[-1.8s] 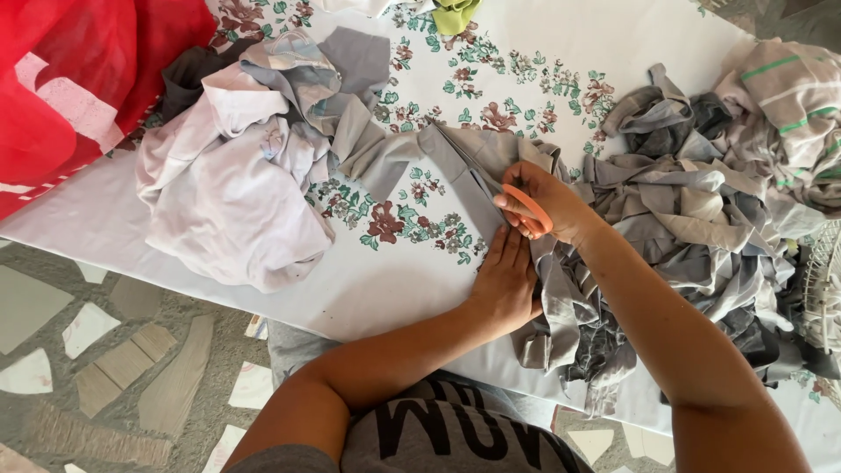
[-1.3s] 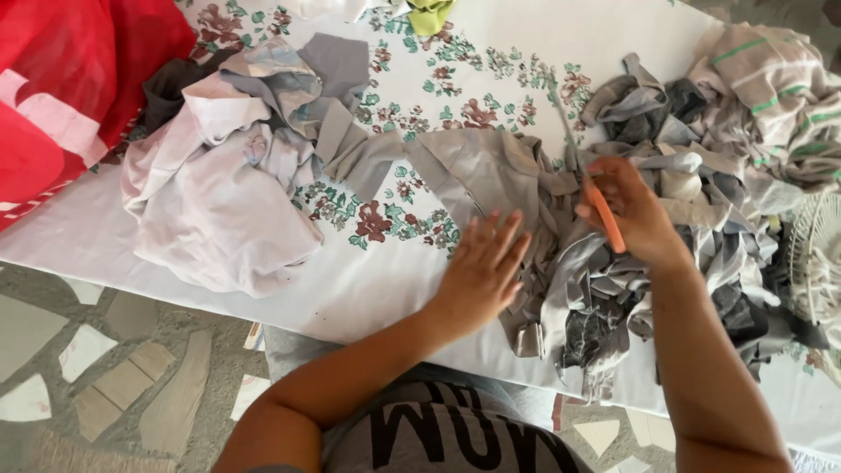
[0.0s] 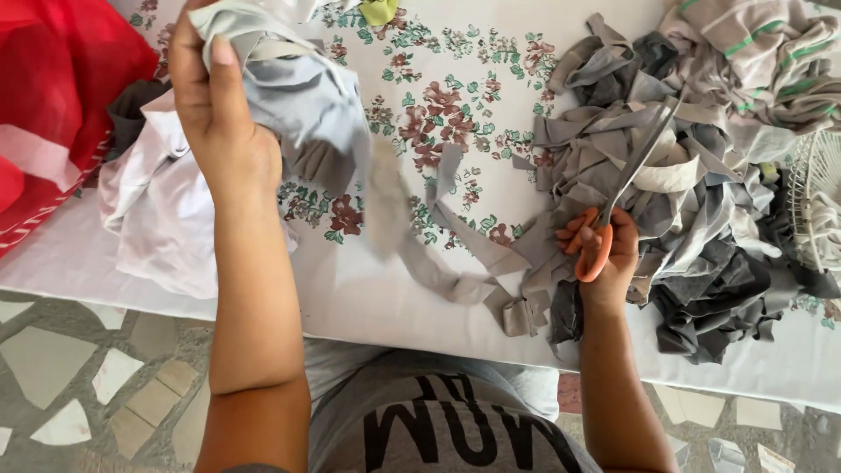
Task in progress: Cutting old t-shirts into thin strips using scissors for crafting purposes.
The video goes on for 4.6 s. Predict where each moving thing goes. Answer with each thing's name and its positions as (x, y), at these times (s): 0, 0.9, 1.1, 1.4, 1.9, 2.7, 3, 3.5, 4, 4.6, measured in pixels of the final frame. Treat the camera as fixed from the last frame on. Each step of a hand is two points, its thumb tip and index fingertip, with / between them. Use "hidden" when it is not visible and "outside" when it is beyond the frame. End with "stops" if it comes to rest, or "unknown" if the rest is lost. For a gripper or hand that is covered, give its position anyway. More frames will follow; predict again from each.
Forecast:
orange-handled scissors: (610, 210) (598, 210) (577, 218) (524, 199) (505, 120) (498, 123) stops
long grey fabric strip: (440, 273) (440, 273) (440, 273) (463, 203) (462, 222) (367, 182) (389, 185) (410, 214) (469, 164) (475, 195)
grey t-shirt remnant with blue print: (292, 85) (199, 65) (245, 88) stops
left hand: (221, 50)/(208, 2) (264, 79)/(235, 39) (393, 211)/(374, 184) (469, 297)/(480, 234) (457, 217)/(432, 193) (178, 87)/(171, 75) (317, 113)/(279, 73) (433, 188)/(446, 129) (364, 206)/(370, 195) (270, 183)/(270, 157)
right hand: (587, 232)/(603, 207) (576, 234)/(591, 209) (556, 233)/(583, 209) (531, 235)/(546, 198) (512, 152)/(521, 135) (539, 227)/(529, 216) (521, 200)/(516, 181) (452, 178)/(455, 169) (646, 122)/(636, 126) (721, 133)/(714, 139)

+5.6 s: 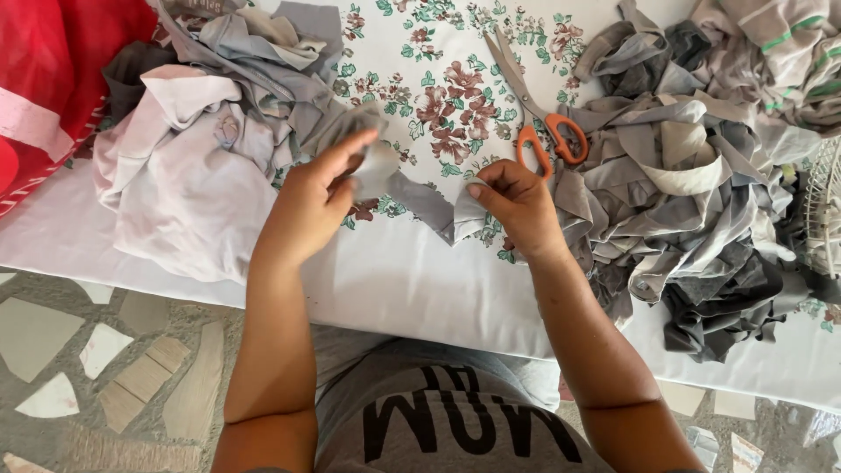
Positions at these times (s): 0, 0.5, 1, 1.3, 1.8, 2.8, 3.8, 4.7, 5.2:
long grey fabric strip: (427, 204) (471, 212) (460, 162) (484, 127) (489, 124) (534, 129) (597, 119) hidden hidden
grey t-shirt remnant with blue print: (265, 59) (265, 59) (265, 59) (265, 59) (265, 59) (265, 59) (265, 59) (307, 86) (472, 131)
left hand: (348, 188)/(369, 132) (470, 212)/(470, 193) (464, 118)/(463, 116) (481, 124)/(498, 96) (491, 111)/(494, 112) (437, 90)/(439, 76) (372, 128)/(383, 131) (464, 129)/(442, 134) (418, 95)/(402, 113)
right hand: (472, 186)/(477, 180) (481, 185)/(482, 182) (503, 107)/(510, 94) (511, 110)/(503, 99) (504, 121)/(506, 117) (678, 69)/(676, 72) (646, 84)/(654, 75) (462, 158)/(468, 153) (618, 116)/(662, 84)

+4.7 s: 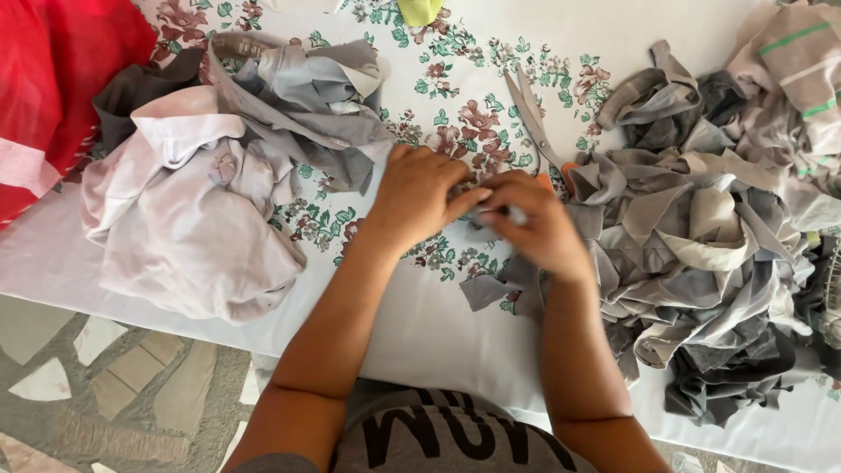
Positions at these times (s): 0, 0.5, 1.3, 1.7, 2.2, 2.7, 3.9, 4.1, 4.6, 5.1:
grey t-shirt remnant with blue print: (315, 105) (493, 175) (469, 190) (447, 183) (641, 197) (548, 204) (490, 223) (496, 225) (509, 237) (335, 340)
left hand: (485, 190)/(460, 188) (438, 157)/(418, 172) (419, 147)/(386, 179) (449, 185)/(456, 192) (374, 172)/(353, 130) (458, 163)/(466, 149) (489, 196)/(488, 174) (499, 216)/(511, 212) (497, 224)/(525, 188) (346, 273)/(359, 265)
right hand: (479, 220)/(487, 216) (661, 199)/(720, 181) (704, 173)/(714, 155) (538, 194)/(549, 186) (741, 191)/(719, 156) (674, 179)/(672, 149) (503, 254)/(519, 154) (486, 246)/(489, 215) (499, 235)/(492, 216) (321, 234)/(308, 202)

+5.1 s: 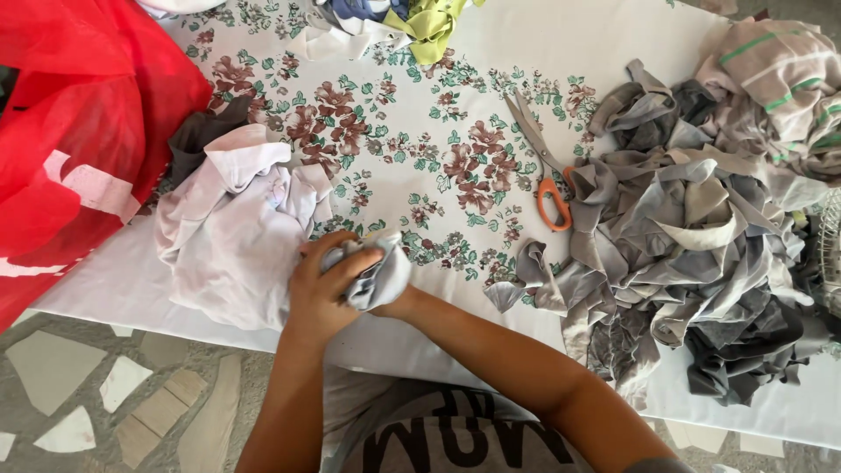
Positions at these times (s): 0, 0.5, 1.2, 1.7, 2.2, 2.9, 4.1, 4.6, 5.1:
grey t-shirt remnant with blue print: (373, 271) (462, 295) (329, 109) stops
white printed t-shirt: (236, 223) (521, 228) (518, 257) (460, 214) (452, 210) (421, 205) (407, 212) (409, 193) (415, 183)
left hand: (373, 264)/(384, 255) (464, 303)/(470, 281) (475, 298)/(483, 205) (370, 203)/(359, 149) (414, 240)/(400, 219) (275, 214)/(258, 190) (296, 223)/(316, 227) (281, 116)/(255, 72) (432, 291)/(437, 265)
right hand: (352, 233)/(342, 209) (614, 224)/(626, 227) (535, 272)/(555, 256) (642, 186)/(644, 151) (526, 244)/(519, 226) (644, 143)/(663, 106) (541, 252)/(547, 189) (564, 174)/(560, 145) (501, 337)/(492, 336)

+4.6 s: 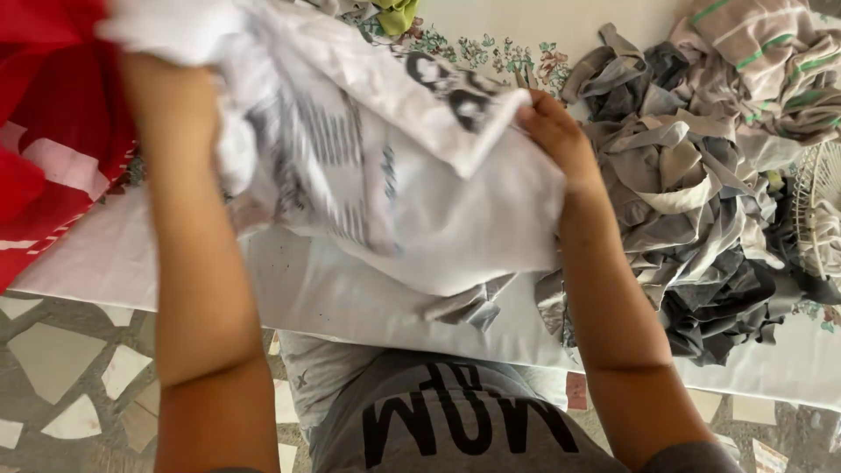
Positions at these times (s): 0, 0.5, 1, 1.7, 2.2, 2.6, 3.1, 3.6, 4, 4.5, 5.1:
white printed t-shirt: (381, 158) (388, 146) (384, 190) (412, 190) (399, 181) (360, 144) (357, 151) (360, 173) (363, 180) (374, 186) (373, 180)
left hand: (237, 82)/(203, 34) (412, 255)/(414, 229) (411, 259)/(417, 249) (391, 146)/(398, 80) (254, 117)/(250, 52) (448, 186)/(442, 137) (389, 242)/(380, 185) (446, 51)/(454, 45) (465, 35)/(461, 32) (489, 20)/(492, 6) outside
right hand: (533, 123)/(529, 95) (481, 294)/(473, 294) (564, 234)/(565, 209) (551, 105)/(546, 81) (586, 74)/(585, 34) (534, 158)/(533, 144) (471, 199)/(475, 167) (491, 152)/(487, 126) (484, 129)/(486, 107) (476, 76)/(483, 72) (462, 174)/(461, 164)

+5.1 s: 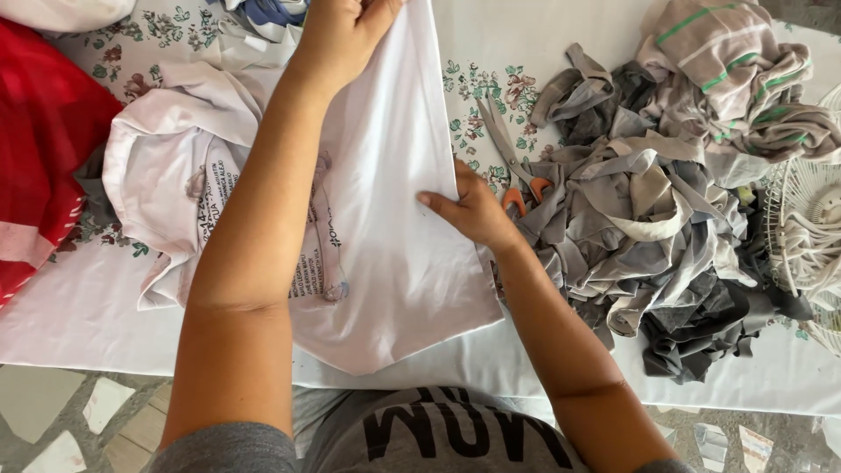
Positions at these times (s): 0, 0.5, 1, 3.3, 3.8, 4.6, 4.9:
orange-handled scissors: (514, 168) (514, 168) (514, 168) (514, 168) (514, 168) (573, 120) (536, 107)
white printed t-shirt: (335, 217) (344, 224) (324, 232) (371, 197) (343, 204) (328, 199) (332, 204)
left hand: outside/(390, 13) (361, 146)/(363, 132) (259, 249)/(238, 228) unknown
right hand: (425, 201)/(424, 190) (464, 242)/(471, 193) (422, 252)/(414, 222) (520, 280)/(520, 268) (512, 176)/(523, 146) (566, 101)/(576, 91) (513, 142)/(533, 116)

